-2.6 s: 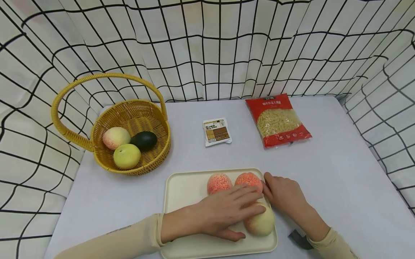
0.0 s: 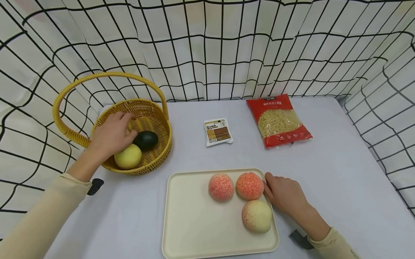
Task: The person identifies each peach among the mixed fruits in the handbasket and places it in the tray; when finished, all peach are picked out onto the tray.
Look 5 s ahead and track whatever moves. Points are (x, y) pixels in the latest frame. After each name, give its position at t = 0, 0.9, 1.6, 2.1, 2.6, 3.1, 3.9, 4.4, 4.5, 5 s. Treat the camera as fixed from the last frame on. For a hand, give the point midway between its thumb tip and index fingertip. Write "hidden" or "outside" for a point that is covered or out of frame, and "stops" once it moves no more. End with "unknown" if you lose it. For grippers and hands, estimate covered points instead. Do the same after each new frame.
pale yellow peach with pink blush: hidden (119, 136) (120, 137) (120, 137) (120, 136) (121, 130) (136, 130) (152, 136) (157, 138) (171, 146)
left hand: (128, 124) (122, 130) (123, 135) (123, 136) (123, 135) (124, 128) (142, 130) (156, 137) (160, 138) (177, 148)

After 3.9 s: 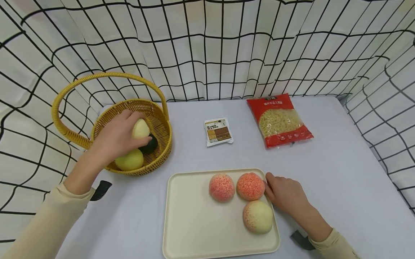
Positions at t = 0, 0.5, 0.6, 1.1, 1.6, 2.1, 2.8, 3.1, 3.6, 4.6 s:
pale yellow peach with pink blush: (136, 130) (152, 136) (157, 138) (171, 147) (189, 159) (203, 175) (221, 198) (223, 206) (227, 216) hidden
left hand: (142, 130) (156, 137) (160, 139) (177, 148) (195, 162) (207, 177) (223, 203) (225, 210) (227, 222) unknown

